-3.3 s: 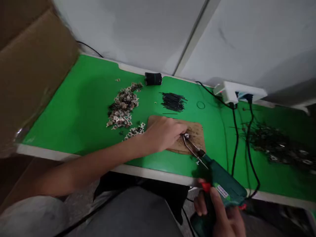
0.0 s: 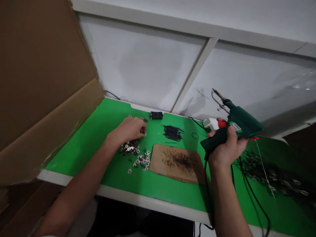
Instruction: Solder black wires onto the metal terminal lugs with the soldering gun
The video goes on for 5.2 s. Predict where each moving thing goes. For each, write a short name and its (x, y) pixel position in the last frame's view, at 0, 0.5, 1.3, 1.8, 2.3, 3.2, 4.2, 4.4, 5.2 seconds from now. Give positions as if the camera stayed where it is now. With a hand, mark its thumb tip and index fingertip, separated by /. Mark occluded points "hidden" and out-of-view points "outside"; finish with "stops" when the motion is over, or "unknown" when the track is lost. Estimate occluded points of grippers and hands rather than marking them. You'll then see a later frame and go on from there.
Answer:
green soldering gun: (237, 124) (235, 127) (198, 131) (195, 133) (194, 132) (188, 132) (214, 129) (245, 134) (233, 133)
small metal terminal lug: hidden hidden (173, 136) (178, 136) (175, 140) (172, 137) hidden hidden (186, 163)
left hand: (142, 134)/(142, 134) (145, 133)/(145, 135) (173, 137)/(169, 137) (173, 139)/(176, 137) (175, 139)/(175, 137) (169, 137)/(173, 139) (176, 153)/(177, 155) (186, 164)/(187, 166) (187, 165)/(187, 160)
right hand: (229, 127)/(234, 127) (228, 127)/(230, 128) (178, 136)/(188, 131) (176, 139)/(184, 133) (179, 137)/(186, 134) (175, 138)/(182, 134) (201, 130)/(206, 127) (228, 128)/(231, 129) (222, 128)/(222, 129)

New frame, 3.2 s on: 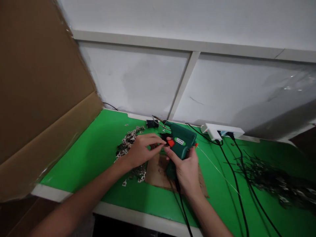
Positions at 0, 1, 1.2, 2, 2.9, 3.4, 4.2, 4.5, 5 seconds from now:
green soldering gun: (180, 139) (206, 135) (237, 139) (227, 138) (227, 136) (248, 141) outside outside outside
small metal terminal lug: (164, 145) hidden hidden (184, 171) (186, 174) stops
left hand: (162, 144)/(166, 146) (171, 161)/(172, 163) (183, 173)/(184, 175) (184, 174)/(185, 169) (165, 143)/(165, 142) (169, 149)/(166, 153) (170, 172)/(170, 177) (173, 176)/(172, 180) (177, 179)/(176, 181)
right hand: (166, 146)/(175, 141) (192, 136)/(198, 133) (219, 133)/(223, 133) (214, 133)/(216, 134) (216, 133)/(216, 132) (236, 139)/(234, 137) outside outside outside

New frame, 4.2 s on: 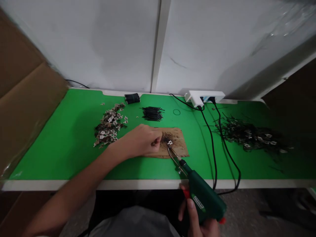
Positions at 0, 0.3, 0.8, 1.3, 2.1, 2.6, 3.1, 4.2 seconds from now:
green soldering gun: (201, 196) (202, 192) (201, 191) stops
left hand: (154, 142)/(153, 146) (157, 144)/(156, 149) (161, 146)/(161, 148) (161, 145)/(159, 148) (160, 142)/(158, 144) stops

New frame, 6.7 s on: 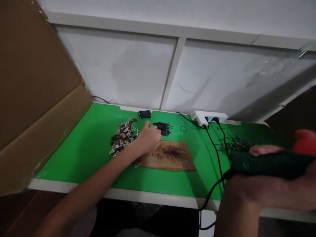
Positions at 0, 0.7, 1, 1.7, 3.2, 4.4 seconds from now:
green soldering gun: hidden (242, 120) (243, 119) (242, 120) (234, 118) (231, 119)
left hand: (160, 138)/(156, 142) (160, 144)/(159, 147) (162, 141)/(160, 144) (168, 156)/(166, 157) (141, 128)/(144, 124) (146, 143)/(146, 145)

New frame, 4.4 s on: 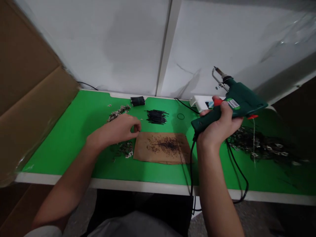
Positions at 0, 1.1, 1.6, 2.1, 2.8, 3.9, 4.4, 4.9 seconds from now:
green soldering gun: (237, 102) (238, 101) (248, 102) (210, 204) (202, 194) (203, 192) stops
left hand: (138, 133)/(139, 135) (171, 147)/(170, 146) (169, 144)/(169, 142) (162, 143)/(160, 144) (161, 145)/(161, 147) (163, 145)/(164, 145) (163, 145)/(165, 143) (162, 143)/(164, 143)
right hand: (226, 103)/(231, 105) (226, 102)/(231, 105) (239, 106)/(239, 110) (190, 199)/(191, 202) (186, 191)/(187, 192) (190, 190)/(188, 193) (189, 190)/(186, 190) (189, 190)/(186, 190)

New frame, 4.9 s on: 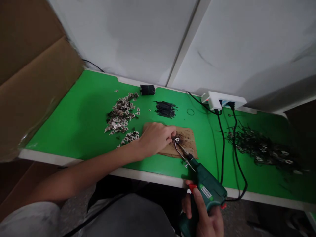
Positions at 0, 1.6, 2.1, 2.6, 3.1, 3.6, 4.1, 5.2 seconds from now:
green soldering gun: (207, 188) hidden (241, 177) (263, 197) (259, 188) (251, 184) (253, 185) (249, 185)
small metal terminal lug: (177, 139) (177, 139) (178, 139) (202, 135) hidden hidden hidden hidden
short black wire: (174, 138) (173, 138) (174, 138) (198, 134) hidden hidden hidden hidden
left hand: (169, 137)/(171, 137) (169, 137)/(170, 135) (169, 137)/(172, 136) (192, 130)/(193, 133) (193, 104)/(200, 107) (162, 109)/(162, 113) (160, 109)/(160, 112) (132, 128)/(135, 130)

